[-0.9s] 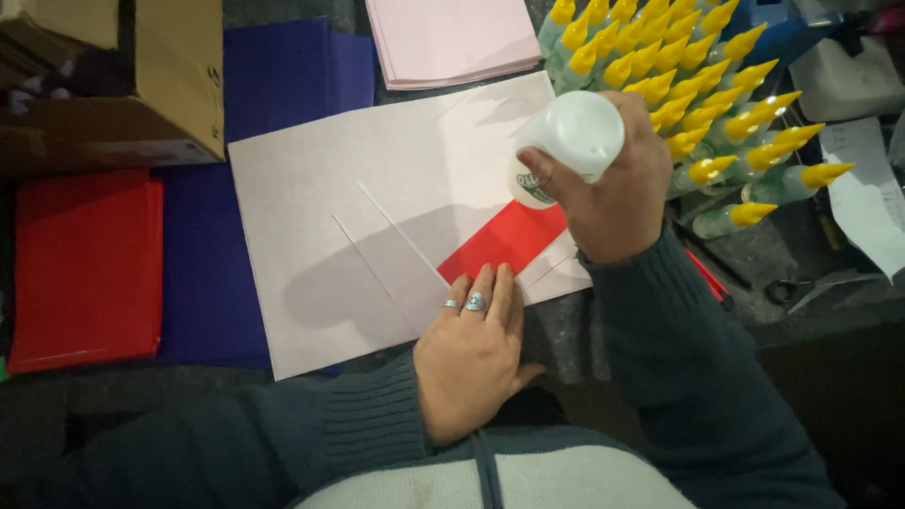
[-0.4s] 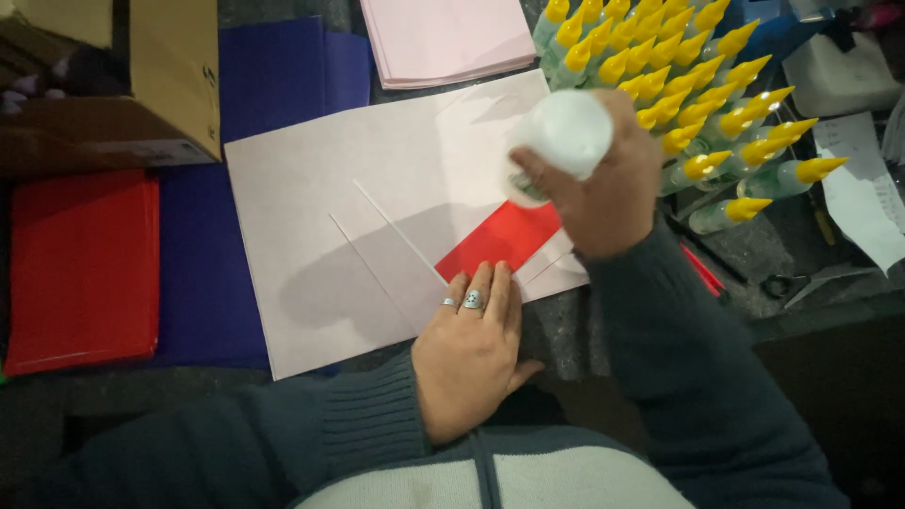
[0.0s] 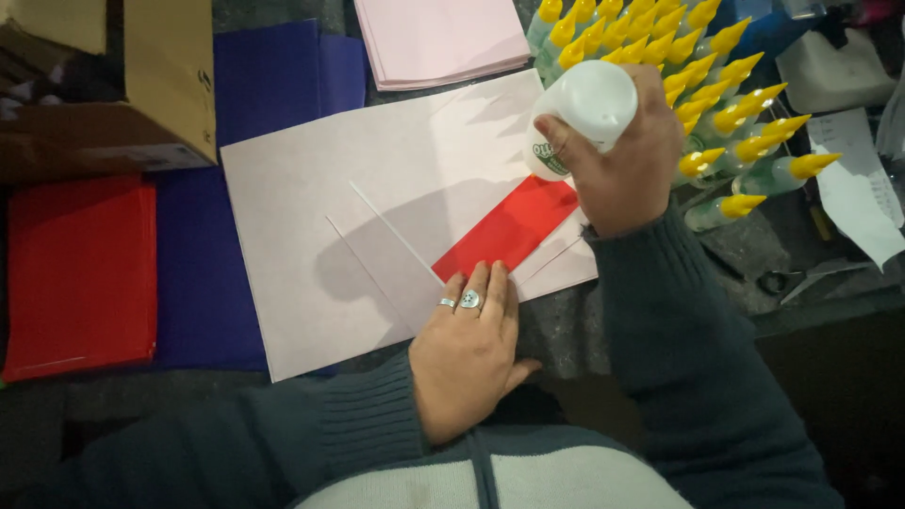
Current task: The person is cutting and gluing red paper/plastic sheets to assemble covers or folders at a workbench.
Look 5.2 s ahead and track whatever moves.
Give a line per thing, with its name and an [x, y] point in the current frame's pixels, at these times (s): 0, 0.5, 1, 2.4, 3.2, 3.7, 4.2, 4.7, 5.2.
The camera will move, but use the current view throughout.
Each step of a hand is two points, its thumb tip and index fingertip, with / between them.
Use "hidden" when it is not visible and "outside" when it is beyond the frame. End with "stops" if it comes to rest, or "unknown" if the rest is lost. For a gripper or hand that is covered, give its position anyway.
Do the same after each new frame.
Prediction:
large white glue bottle with yellow nozzle: [578, 119] [565, 132] [581, 126] [521, 170] [495, 197] [477, 211] [463, 229] [588, 144] [688, 104]
pale pink sheet with red strip: [468, 199] [470, 200] [469, 200] [467, 199] [444, 201] [434, 194] [438, 183] [467, 197] [478, 196]
right hand: [537, 124]/[599, 90] [527, 136]/[583, 102] [538, 137]/[597, 97] [484, 177]/[532, 132] [452, 216]/[495, 163] [438, 234]/[478, 177] [430, 249]/[464, 190] [542, 156]/[605, 110] [695, 101]/[753, 73]

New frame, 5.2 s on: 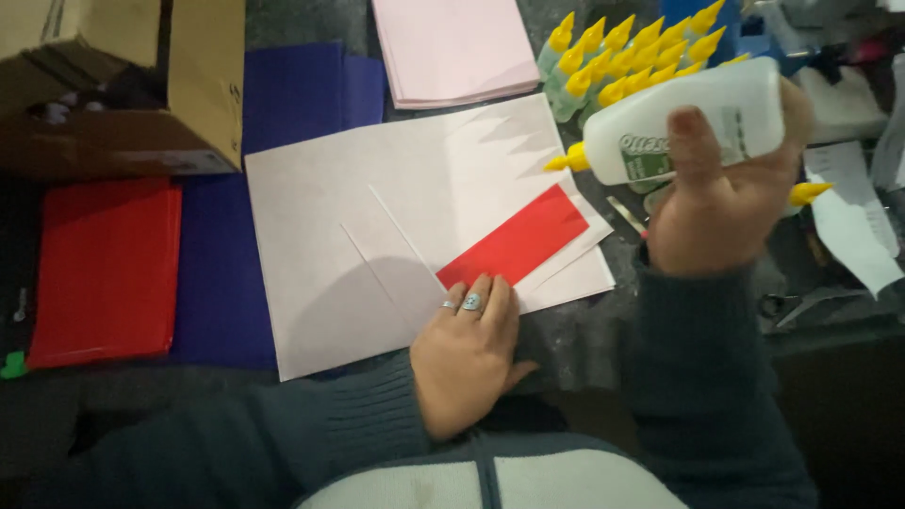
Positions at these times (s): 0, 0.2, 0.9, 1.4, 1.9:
large white glue bottle with yellow nozzle: [676, 124] [802, 118] [759, 92] [728, 109] [730, 103]
pale pink sheet with red strip: [479, 206] [481, 213] [499, 216] [508, 219] [514, 219]
left hand: [530, 371]/[507, 294] [532, 367]/[509, 302] [535, 367]/[512, 299] [535, 363]/[519, 292] [535, 345]/[504, 285]
right hand: [683, 122]/[736, 98] [793, 134]/[872, 99] [744, 118]/[827, 96] [720, 143]/[825, 100] [686, 159]/[724, 140]

